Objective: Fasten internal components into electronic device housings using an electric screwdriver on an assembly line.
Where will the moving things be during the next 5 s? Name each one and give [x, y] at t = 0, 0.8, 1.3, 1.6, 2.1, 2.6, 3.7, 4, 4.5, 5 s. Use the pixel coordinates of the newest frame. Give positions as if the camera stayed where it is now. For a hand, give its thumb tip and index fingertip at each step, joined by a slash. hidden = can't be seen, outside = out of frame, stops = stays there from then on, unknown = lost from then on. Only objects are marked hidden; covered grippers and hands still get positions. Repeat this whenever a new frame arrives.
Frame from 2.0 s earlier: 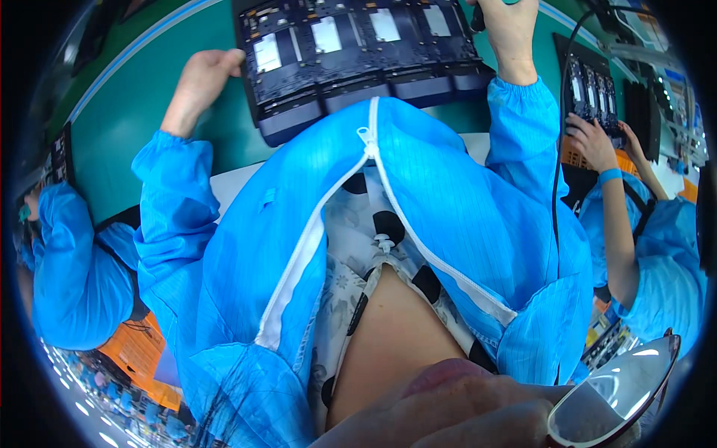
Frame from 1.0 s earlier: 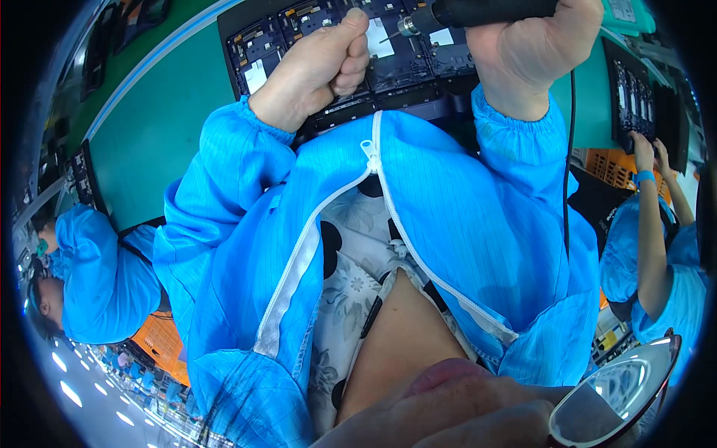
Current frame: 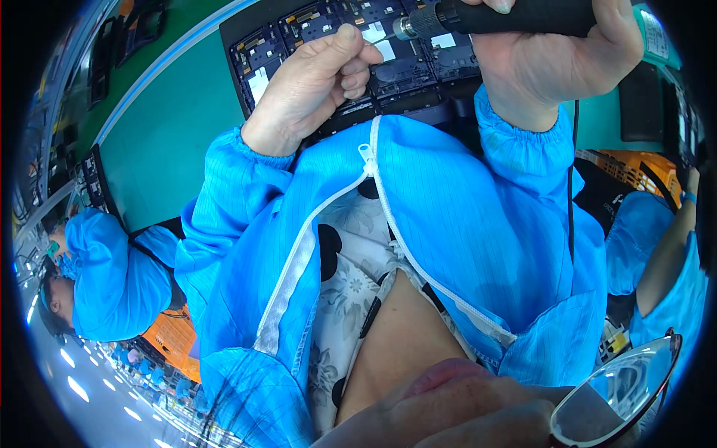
green and black electric screwdriver: [538, 15] [545, 18] [528, 25] [518, 36] [580, 78] [576, 90] [567, 56] [543, 39] [541, 36] [535, 47]
left hand: [347, 30]/[378, 58] [354, 37]/[383, 61] [358, 48]/[381, 67] [368, 58]/[378, 56] [317, 47]/[343, 35] [329, 49]/[350, 50] [357, 54]/[382, 88] [351, 58]/[377, 92] [352, 55]/[373, 91] [336, 45]/[369, 46]

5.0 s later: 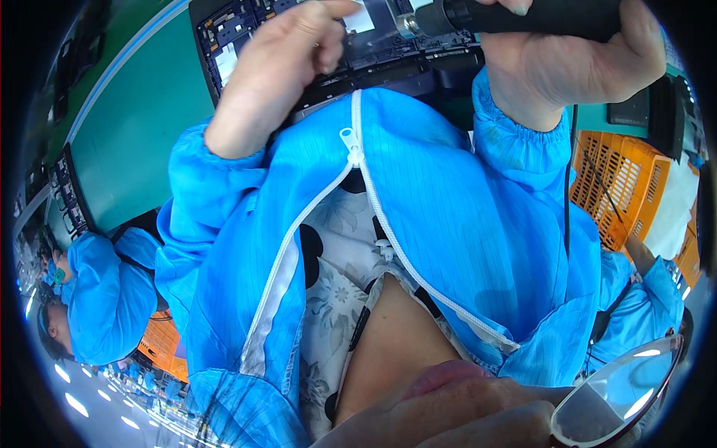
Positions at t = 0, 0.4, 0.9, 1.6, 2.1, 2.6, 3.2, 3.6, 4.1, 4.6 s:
green and black electric screwdriver: [555, 16] [521, 39] [509, 36] [555, 13] outside outside [556, 8] [486, 34] [481, 10] outside
left hand: [318, 10]/[353, 14] [270, 17]/[296, 17] [263, 21]/[291, 17] [295, 25]/[321, 21] [303, 22]/[343, 42] [289, 19]/[330, 54] [258, 25]/[302, 25] [167, 75]/[182, 57] [178, 81]/[190, 64] [191, 75]/[217, 72]

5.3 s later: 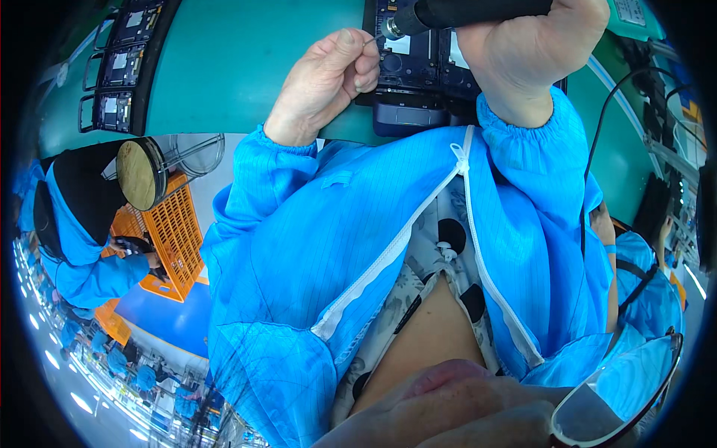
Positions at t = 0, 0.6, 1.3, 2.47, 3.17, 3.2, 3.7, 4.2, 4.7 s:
green and black electric screwdriver: [510, 8] [449, 28] [537, 81] outside [170, 19] [180, 16] outside hidden hidden
black tray of four device housings: [123, 62] [123, 62] [123, 62] [123, 62] [137, 91] [141, 93] [322, 54] [333, 68] [305, 78]
left hand: [347, 26]/[369, 52] [363, 41]/[377, 51] [336, 39]/[346, 42] [240, 54]/[244, 77] [170, 194]/[187, 203] [162, 199]/[180, 207] [169, 10]/[165, 26] [234, 56]/[219, 53] [319, 36]/[290, 29]
right hand: outside outside [514, 82]/[499, 53] outside [139, 53]/[142, 35] [152, 48]/[154, 30] outside outside outside

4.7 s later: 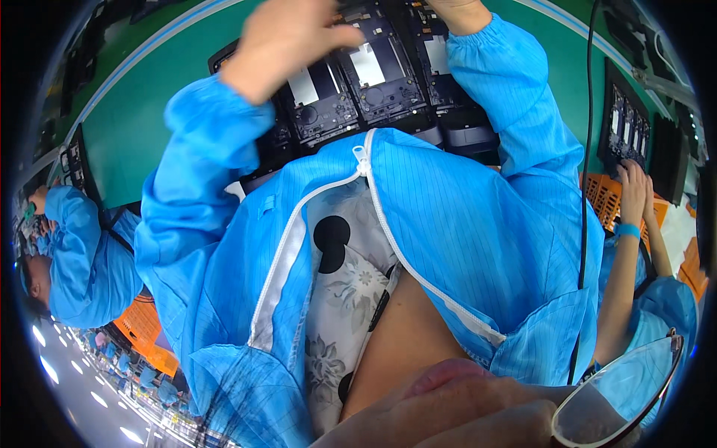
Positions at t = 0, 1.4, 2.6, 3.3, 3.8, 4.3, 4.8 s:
green and black electric screwdriver: hidden [500, 47] [515, 51] [537, 34] [524, 28] [547, 28] [565, 39]
handful of tiny screws: hidden [382, 60] [385, 70] [378, 58] [366, 62] [374, 72] [374, 72]
left hand: [345, 33]/[307, 30] outside/[429, 49] [366, 1]/[434, 43] [372, 22]/[400, 36] [376, 24]/[405, 37] [384, 35]/[407, 57] [384, 29]/[406, 61]
right hand: outside [545, 11]/outside [577, 10]/outside [613, 1]/outside outside unknown

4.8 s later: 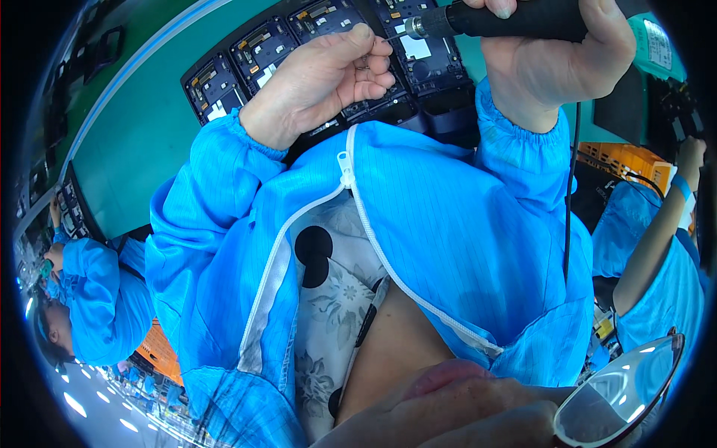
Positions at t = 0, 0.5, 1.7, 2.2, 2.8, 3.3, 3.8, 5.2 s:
green and black electric screwdriver: [543, 19] [545, 12] [524, 19] [573, 68] [526, 84] [510, 81] [504, 56] [505, 10]
left hand: [361, 24]/[387, 52] [355, 19]/[383, 46] [359, 24]/[372, 54] [343, 32]/[368, 35] [313, 35]/[330, 49] [329, 36]/[338, 47] [309, 39]/[334, 58] [330, 25]/[360, 37]

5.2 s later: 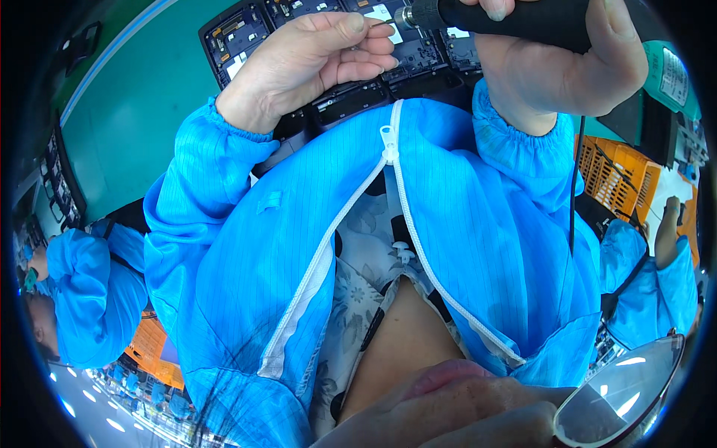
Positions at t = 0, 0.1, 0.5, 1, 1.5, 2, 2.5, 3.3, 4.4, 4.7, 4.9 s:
green and black electric screwdriver: [543, 22] [541, 17] [553, 15] [525, 47] [515, 47] outside outside [459, 33] outside outside outside
handful of tiny screws: hidden hidden hidden hidden [300, 43] hidden hidden hidden [262, 72] [269, 66] [269, 65]
left hand: [351, 15]/[379, 32] [355, 16]/[381, 31] [357, 20]/[372, 25] [315, 12]/[329, 28] [299, 4]/[316, 20] [293, 13]/[326, 37] [298, 12]/[325, 43] [264, 32]/[282, 33] [243, 42]/[277, 47] [250, 38]/[283, 43] [257, 37]/[287, 41]

